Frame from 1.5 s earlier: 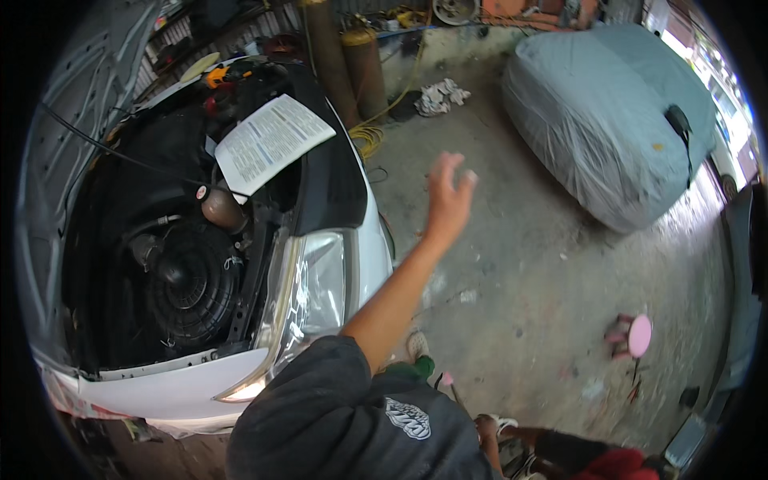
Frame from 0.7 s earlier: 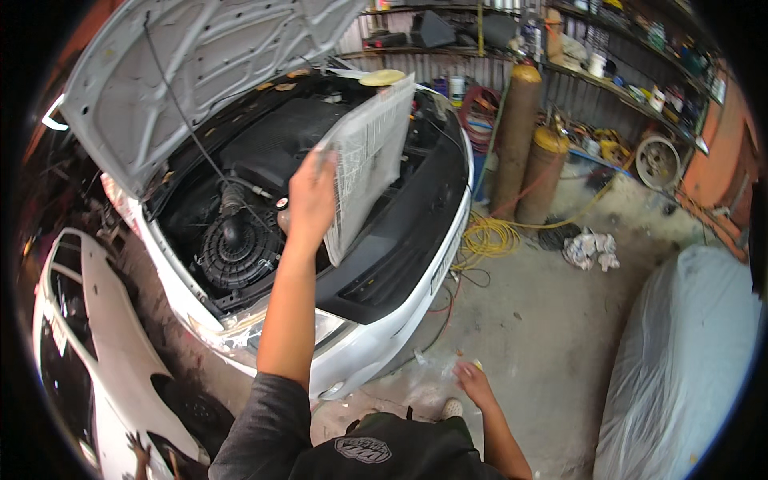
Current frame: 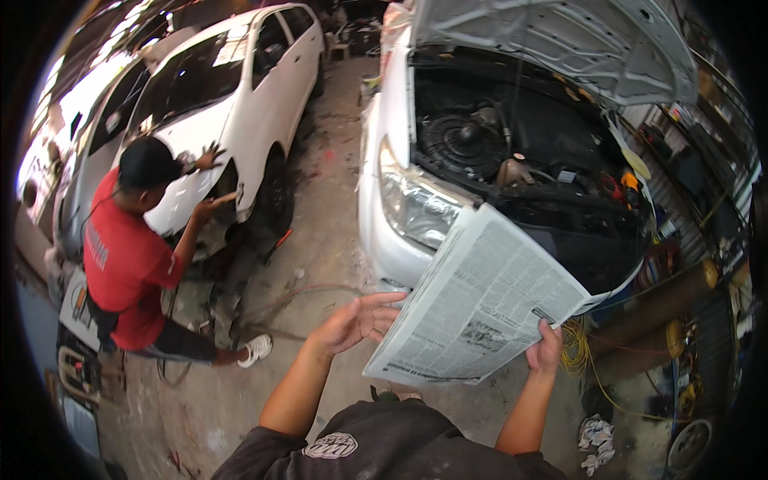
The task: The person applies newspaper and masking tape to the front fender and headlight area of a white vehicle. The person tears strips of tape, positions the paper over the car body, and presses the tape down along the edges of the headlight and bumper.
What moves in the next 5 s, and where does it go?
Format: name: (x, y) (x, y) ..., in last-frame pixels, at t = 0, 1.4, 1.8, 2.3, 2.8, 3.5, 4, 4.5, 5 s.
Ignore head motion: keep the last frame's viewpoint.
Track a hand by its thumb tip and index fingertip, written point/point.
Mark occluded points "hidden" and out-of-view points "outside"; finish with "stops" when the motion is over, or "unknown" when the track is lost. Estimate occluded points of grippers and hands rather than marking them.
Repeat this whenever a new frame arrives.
roll of masking tape: hidden hidden (615, 240) (591, 248) (554, 259) (517, 312) (518, 314) (509, 319) hidden
large newspaper sheet with photos: (478, 300) (439, 285) (447, 279) (470, 252) (467, 317) (470, 321) (471, 322) (463, 335) (436, 300)
folded black-and-white newspaper sheet: hidden (563, 253) (564, 216) (578, 219) stops
left hand: (355, 297)/(403, 299) (416, 335)/(409, 314) (413, 327)/(401, 303) (421, 372)/(429, 301) (446, 319)/(447, 312) (476, 329)/(487, 325) (475, 327)/(486, 323) (473, 335)/(472, 331) (354, 401)/(348, 390)
right hand: (540, 321)/(541, 298) (595, 271)/(587, 263) (592, 224)/(607, 221) (540, 267)/(533, 251) (529, 271)/(531, 254) (505, 346)/(498, 319) (504, 346)/(498, 319) (505, 339)/(493, 331) (507, 293)/(495, 288)

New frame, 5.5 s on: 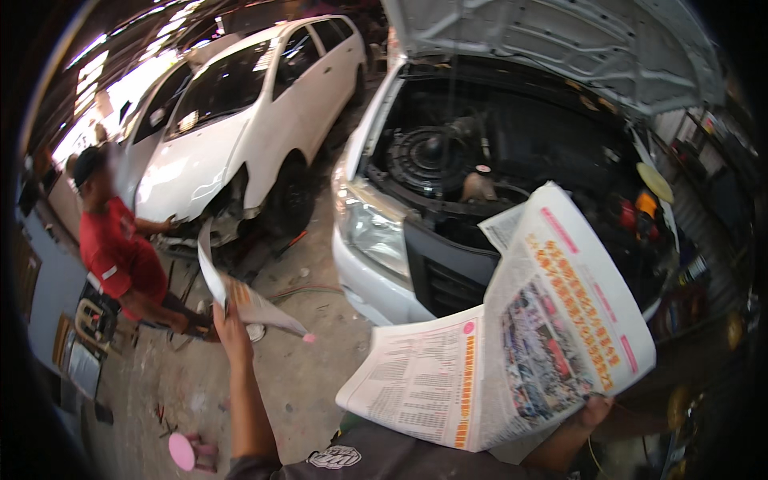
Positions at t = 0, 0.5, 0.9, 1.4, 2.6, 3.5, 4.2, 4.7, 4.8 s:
roll of masking tape: hidden hidden hidden (442, 357) (290, 434) (390, 421) hidden hidden hidden
large newspaper sheet with photos: (516, 348) (585, 444) (521, 444) (326, 398) (262, 423) (267, 397) (303, 472) (433, 456) (470, 443)
folded newspaper sheet with red print: (246, 294) (506, 225) stops
left hand: (234, 301)/(225, 286) (517, 277)/(529, 248) (490, 348)/(524, 364) (245, 387)/(264, 382) (258, 431)/(270, 428) (195, 393)/(198, 385) (168, 316)/(176, 309) (260, 275)/(272, 267) (282, 266)/(294, 260)
right hand: (585, 400)/(600, 368) outside/(610, 455) (550, 474)/(561, 439) (415, 371)/(420, 360) (270, 444)/(268, 426) (393, 401)/(394, 391) outside outside unknown

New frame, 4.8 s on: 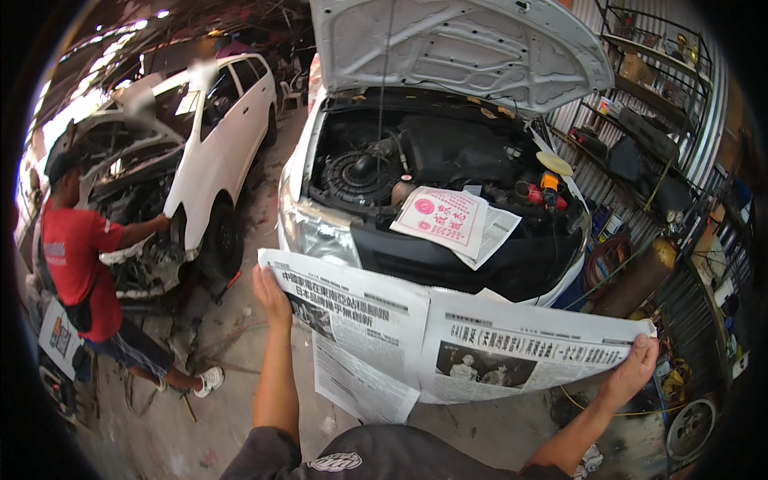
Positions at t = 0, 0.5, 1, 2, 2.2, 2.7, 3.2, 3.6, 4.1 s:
roll of masking tape: hidden hidden (670, 403) (642, 373) (601, 342) (374, 307) (241, 278) (226, 243) (241, 210)
large newspaper sheet with photos: (474, 342) (568, 345) (561, 371) (533, 397) (503, 398) (312, 343) (242, 352) (236, 302) (240, 243)
folded newspaper sheet with dense text: hidden (428, 251) (488, 232) stops
left hand: (263, 268)/(271, 264) (362, 177)/(363, 179) (472, 257)/(480, 250) (419, 383)/(435, 380) (367, 393)/(373, 390) (256, 418)/(255, 421) (230, 434)/(232, 434) (211, 380)/(213, 381) (205, 280)/(207, 280)
right hand: (643, 336)/(633, 342) (679, 389)/(675, 385) (663, 409)/(660, 411) (622, 403)/(626, 398) (576, 374)/(584, 366) (365, 335)/(364, 332) (236, 302)/(239, 301) (220, 258)/(221, 258) (229, 217)/(230, 216)

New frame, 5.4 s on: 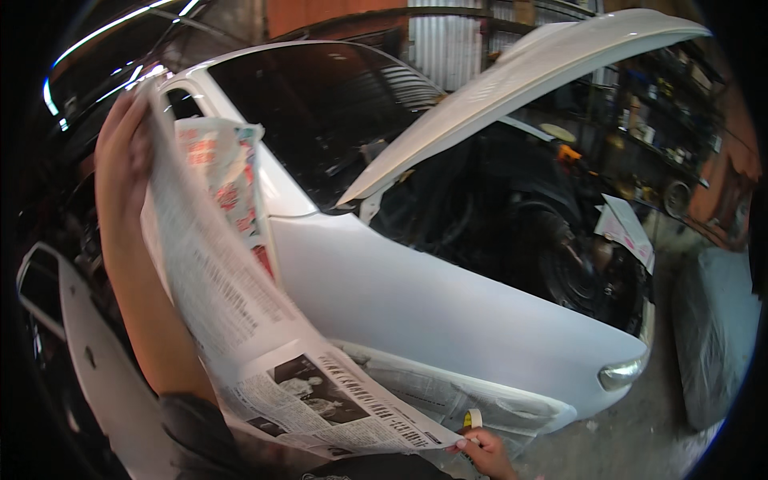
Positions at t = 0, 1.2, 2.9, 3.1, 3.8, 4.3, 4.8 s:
roll of masking tape: (473, 422) (556, 403) (557, 54) (543, 48) (448, 199) (478, 226) (462, 463)
large newspaper sheet with photos: (258, 330) (393, 262) (425, 273) (405, 263) (410, 253) (416, 263) (400, 270)
left hand: (141, 96)/(148, 87) (522, 74)/(538, 63) (527, 68)/(535, 75) (509, 50)/(521, 59) (549, 71)/(549, 77) (552, 76)/(544, 67) (535, 67)/(521, 62)
right hand: (461, 441)/(458, 443) (524, 411)/(573, 388) (546, 83)/(553, 76) (534, 70)/(550, 72) (422, 243)/(458, 194) (462, 255)/(485, 224) (442, 478)/(457, 464)

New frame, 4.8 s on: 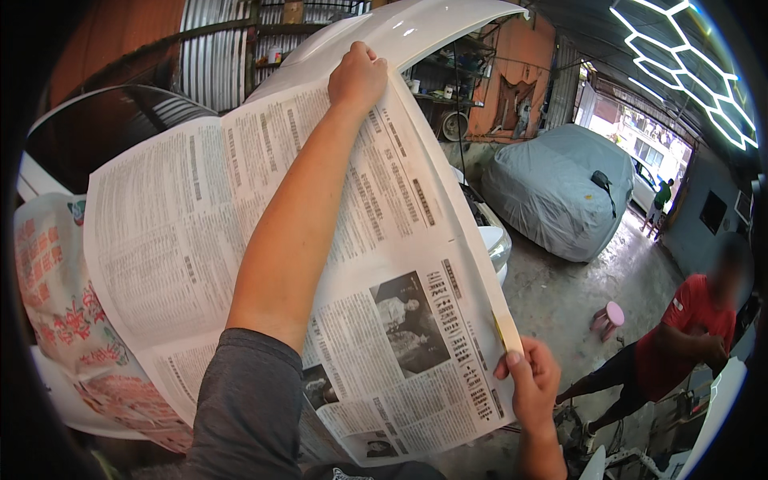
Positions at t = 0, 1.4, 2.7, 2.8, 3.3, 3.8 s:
roll of masking tape: (508, 335) (502, 377) hidden hidden (496, 377) (507, 396)
large newspaper sheet with photos: (312, 276) (301, 278) (330, 293) (319, 291) (329, 278) (377, 302)
left hand: (385, 63)/(369, 60) (466, 386)/(465, 384) (466, 439)/(471, 427) (461, 460)/(470, 451) (495, 376)/(510, 360) (484, 355)/(479, 351)
right hand: (512, 350)/(503, 342) (501, 391)/(497, 388) (485, 388)/(480, 394) (484, 387)/(478, 390) (490, 391)/(488, 383) (489, 405)/(494, 394)

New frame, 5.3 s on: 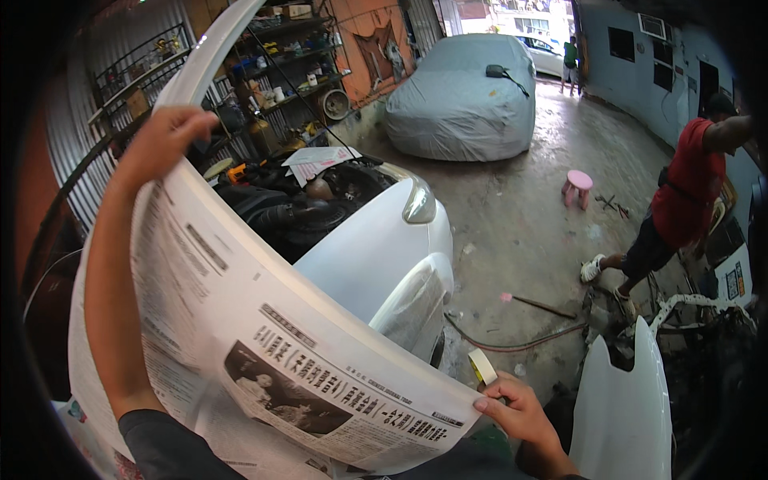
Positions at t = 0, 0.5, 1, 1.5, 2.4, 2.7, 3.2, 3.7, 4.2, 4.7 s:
roll of masking tape: (482, 367) (435, 341) (479, 312) (541, 283) (468, 173) (418, 158) (397, 162) (394, 160) (395, 161) (401, 151)
large newspaper sheet with photos: (270, 348) (263, 385) (433, 344) (491, 308) (460, 252) (444, 222) (442, 226) (442, 232) (442, 231) (442, 219)
right hand: (477, 406)/(482, 404) (430, 383)/(436, 380) (471, 326)/(472, 329) (532, 291)/(532, 291) (471, 188)/(467, 186) (435, 169)/(430, 165) (411, 166)/(410, 164) (405, 164)/(406, 161) (407, 165)/(407, 163) (413, 154)/(415, 152)

